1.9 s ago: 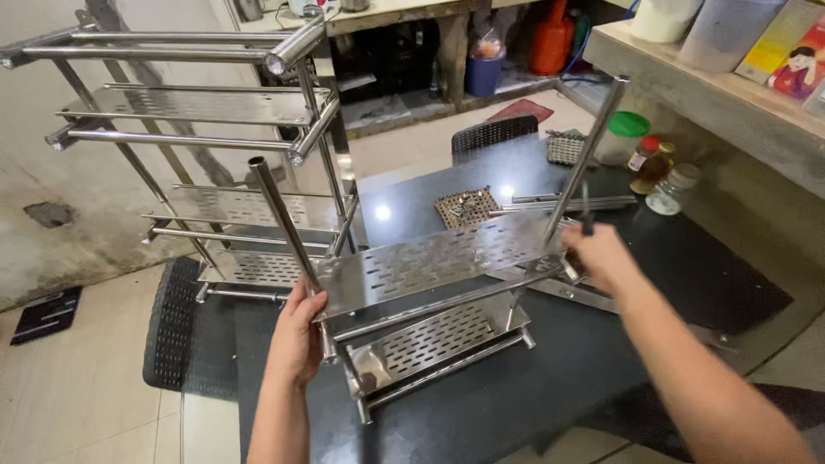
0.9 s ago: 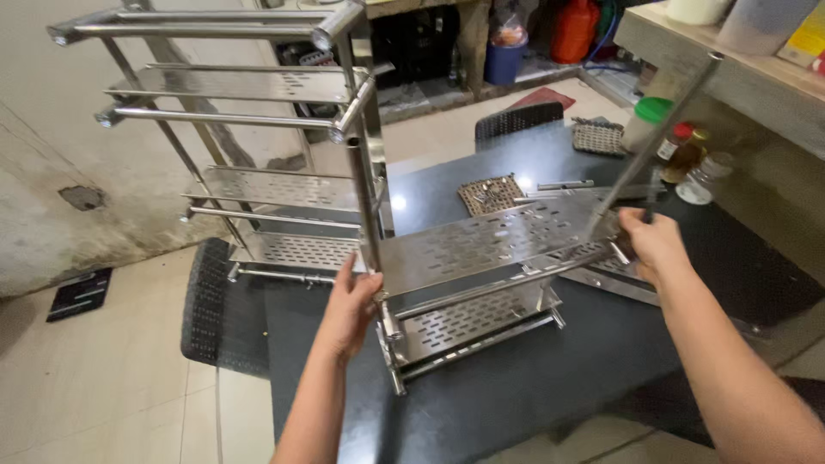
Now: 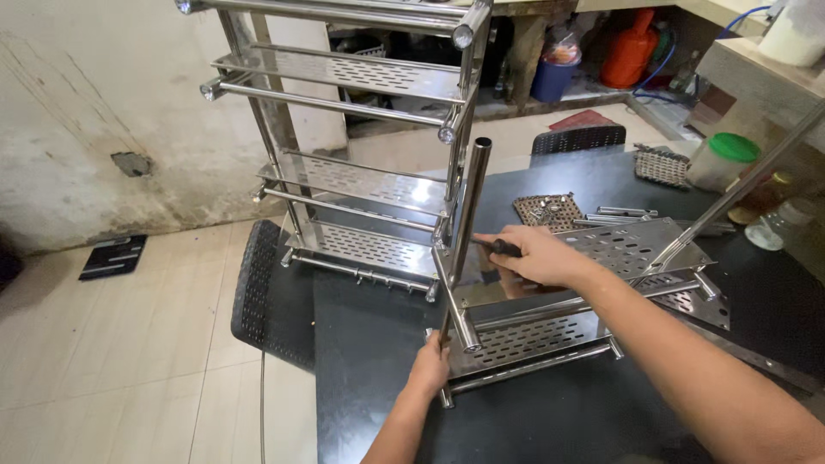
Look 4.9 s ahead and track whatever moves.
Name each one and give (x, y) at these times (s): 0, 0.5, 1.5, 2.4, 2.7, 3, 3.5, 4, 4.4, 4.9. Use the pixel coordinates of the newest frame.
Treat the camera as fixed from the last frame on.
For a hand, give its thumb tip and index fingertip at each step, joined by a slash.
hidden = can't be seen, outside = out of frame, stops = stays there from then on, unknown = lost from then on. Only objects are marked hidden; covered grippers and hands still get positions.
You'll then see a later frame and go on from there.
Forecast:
partly assembled two-shelf steel rack: (567, 271) (571, 273) (534, 294) (541, 293) (534, 294) (530, 293) (543, 298) (542, 296) (534, 294) (521, 301)
black-handled screwdriver: (505, 247) (509, 243) (502, 261) (686, 267) (668, 275) (676, 262) (708, 295) (596, 298) (586, 303) (712, 311)
left hand: (448, 347)/(446, 337) (454, 331)/(456, 318) (428, 320)/(424, 306) (451, 311)/(443, 301) (443, 305)/(455, 311) (425, 304)/(451, 308) (446, 303)/(465, 308) (455, 287)/(469, 303) (453, 295)/(466, 309) (476, 366)/(490, 374)
right hand: (493, 258)/(495, 256) (498, 260)/(503, 258) (505, 269)/(490, 241) (662, 273)/(661, 272) (646, 278)/(643, 273) (654, 269)/(649, 265) (683, 288)/(694, 283) (583, 301)/(592, 287) (573, 305)/(583, 291) (695, 306)/(691, 303)

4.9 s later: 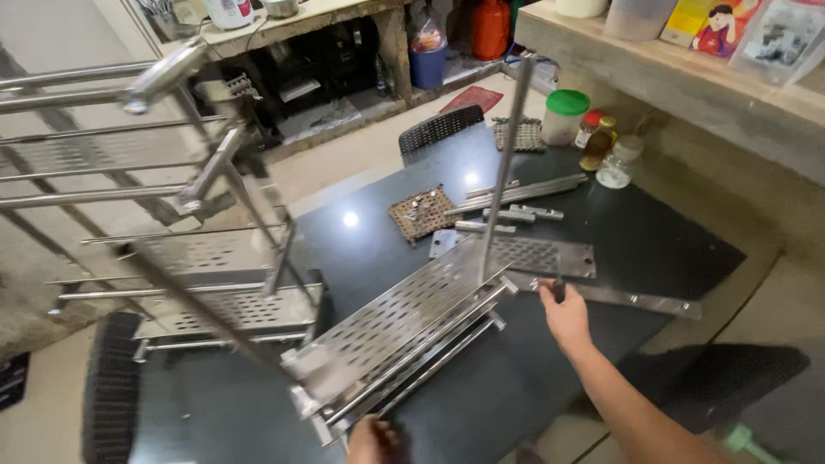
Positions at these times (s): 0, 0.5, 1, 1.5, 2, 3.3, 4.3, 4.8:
partly assembled two-shelf steel rack: (397, 322) (385, 329) (354, 330) (343, 327) stops
black-handled screwdriver: (558, 286) hidden hidden hidden (546, 249) stops
long thin steel rod: (516, 200) (516, 200) (516, 200) (516, 200) (511, 197) (548, 203) (542, 246) (550, 249)
short steel connector tube: (485, 228) (485, 228) (485, 228) (485, 228) (485, 228) (486, 230) (480, 208) (483, 189)
left hand: (361, 407)/(378, 410) (518, 324)/(514, 304) (457, 296)/(457, 300) (492, 276)/(486, 270) (514, 269)/(504, 263) (488, 232)/(498, 230) (492, 211)/(493, 204) (503, 202)/(499, 194)
right hand: (540, 287)/(540, 284) (547, 265)/(545, 240) (562, 257)/(548, 235) (561, 246)/(551, 231) (526, 197)/(520, 190) (586, 235)/(580, 231) (597, 270)/(584, 256) (613, 268)/(597, 244)

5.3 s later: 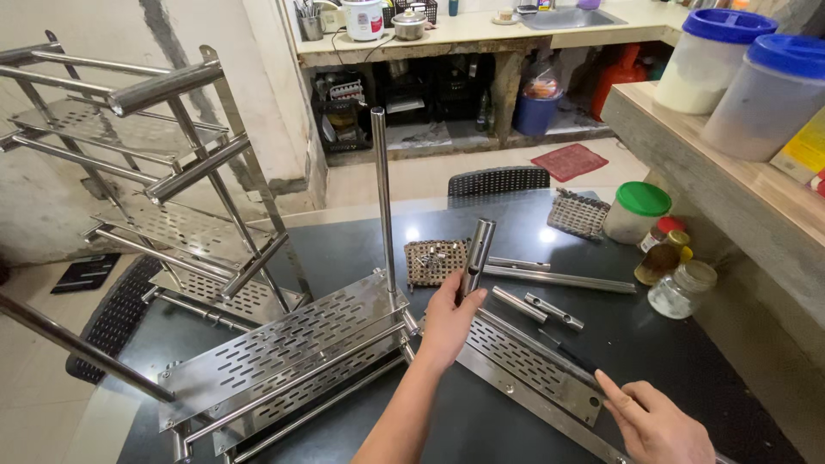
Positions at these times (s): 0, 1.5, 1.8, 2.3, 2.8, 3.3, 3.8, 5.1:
long thin steel rod: (567, 366) (587, 409) (505, 417) (470, 428) (475, 412) (469, 416) (471, 411) (477, 399)
short steel connector tube: (476, 262) (461, 344) (395, 420) (360, 430) (368, 418) (365, 426) (357, 426) (373, 413)
short steel connector tube: (520, 304) (520, 304) (520, 304) (520, 302) (531, 287) (548, 317) (511, 303) (506, 302)
short steel connector tube: (518, 264) (518, 264) (518, 264) (518, 264) (518, 264) (518, 264) (518, 264) (562, 313)
left hand: (483, 293)/(473, 272) (471, 357)/(466, 369) (416, 434)/(400, 437) (383, 446)/(346, 425) (494, 424)/(483, 395) (496, 409)/(501, 397) (487, 404)/(494, 390) (509, 391)/(509, 374)
right hand: (608, 411)/(591, 370) (555, 411)/(549, 401) (502, 428)/(501, 419) (526, 302)/(529, 296) (540, 282)/(523, 280) (566, 303)/(538, 306) (515, 306)/(516, 297) (575, 326)/(558, 319)

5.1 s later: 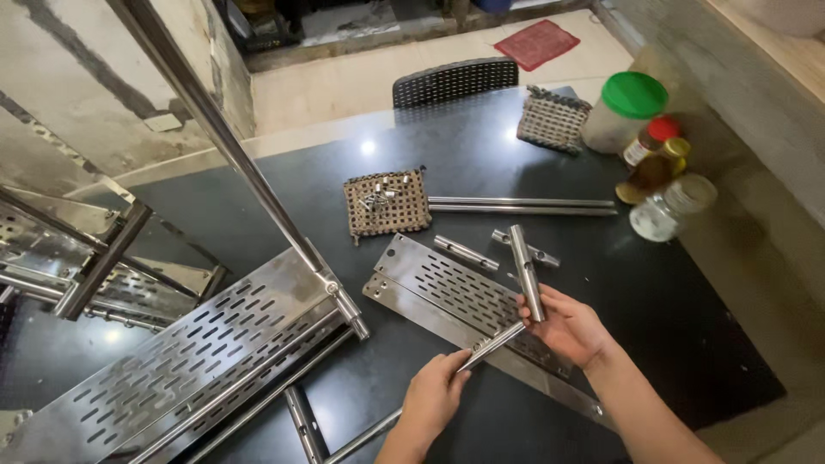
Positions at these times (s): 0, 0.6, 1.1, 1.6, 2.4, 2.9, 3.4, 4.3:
long thin steel rod: (428, 392) (426, 411) (425, 413) (426, 414) (429, 418) (424, 434) (422, 446) (471, 413)
short steel connector tube: (304, 427) (308, 454) (303, 461) (304, 460) (302, 446) (294, 450) outside (338, 406)
short steel connector tube: (527, 273) (558, 309) (553, 335) (549, 334) (540, 325) (525, 352) (525, 355) (576, 340)
left hand: (466, 375)/(466, 354) (471, 388)/(471, 368) (469, 388)/(469, 371) (472, 391)/(470, 373) (477, 402)/(484, 382) (477, 427)/(483, 407) (476, 434)/(482, 418) (354, 396)/(346, 412)
right hand: (542, 292)/(522, 283) (577, 336)/(551, 318) (570, 355)/(545, 343) (569, 346)/(544, 349) (548, 338)/(533, 331) (535, 366)/(526, 362) (535, 374)/(525, 367) (581, 350)/(578, 363)

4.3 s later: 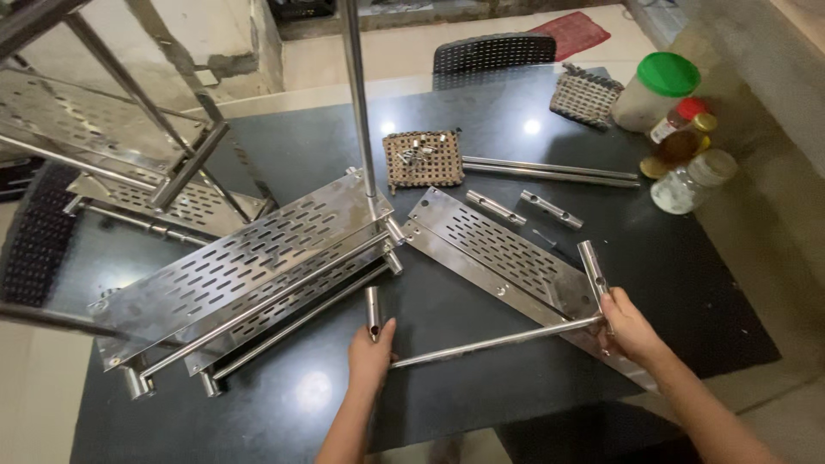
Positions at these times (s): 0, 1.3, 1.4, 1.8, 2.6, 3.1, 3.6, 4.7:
long thin steel rod: (496, 342) (462, 378) (450, 390) (418, 400) (417, 395) (485, 349) (432, 387) (427, 379)
short steel connector tube: (375, 329) (336, 364) (323, 367) (299, 365) (298, 365) (377, 356) (337, 435) (342, 435)
short steel connector tube: (598, 284) (590, 325) (584, 338) (547, 352) (534, 349) (550, 223) (417, 272) (420, 273)
left hand: (391, 320)/(380, 335) (331, 347)/(349, 357) (320, 348)/(336, 352) (302, 359)/(312, 371) (301, 359)/(309, 369) (402, 350)/(382, 326) (425, 245)/(417, 234) (410, 255)/(409, 244)
right hand: (602, 293)/(598, 305) (598, 324)/(572, 338) (593, 341)/(564, 350) (540, 356)/(537, 366) (540, 336)/(517, 355) (552, 258)/(558, 261) (449, 256)/(430, 248) (561, 112)/(534, 222)

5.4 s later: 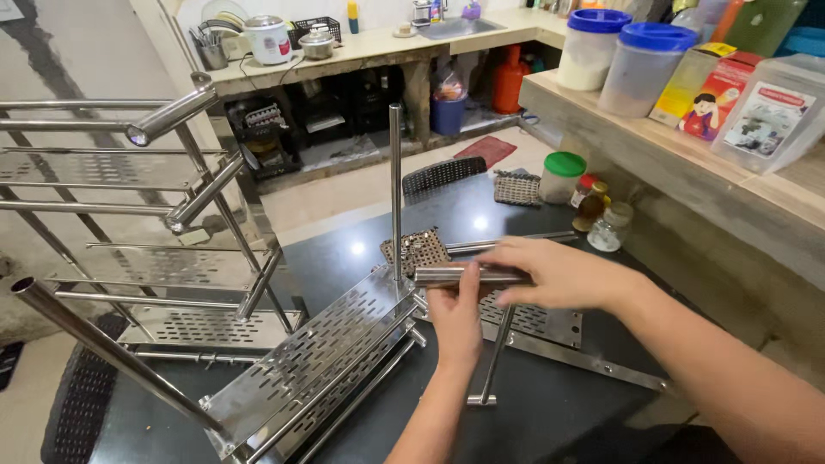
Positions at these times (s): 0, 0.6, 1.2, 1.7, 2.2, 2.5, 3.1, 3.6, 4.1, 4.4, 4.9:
long thin steel rod: (499, 344) (537, 317) (531, 350) (524, 359) (498, 379) (490, 386) (476, 407) (483, 399) (476, 414) stops
short steel connector tube: (469, 400) (399, 420) (335, 439) (340, 439) (345, 432) (396, 415) (383, 412) (389, 410) (376, 425) stops
short steel connector tube: (473, 276) (555, 227) (550, 253) (564, 254) (552, 264) (547, 303) (537, 345) (539, 326) (524, 349) stops
perforated steel shelf plate: (513, 316) (513, 316) (513, 316) (513, 316) (513, 316) (513, 316) (513, 316) (494, 276) (495, 278) (521, 335) (455, 386)
left hand: (469, 270)/(467, 263) (557, 308)/(553, 306) (572, 318)/(560, 331) (586, 318)/(570, 330) (578, 320)/(559, 329) (529, 359)/(514, 342) (386, 424)/(371, 416) (394, 423)/(370, 414) (366, 433)/(353, 424) (344, 447)/(346, 439) (367, 435)/(366, 427)
right hand: (502, 295)/(483, 254) (584, 225)/(566, 246) (568, 254)/(574, 275) (588, 240)/(581, 283) (567, 254)/(572, 297) (552, 299)/(552, 324) (534, 347)/(548, 354) (531, 318)/(531, 287) (547, 286)/(544, 277) (572, 318)/(567, 316) (495, 356)/(492, 354)

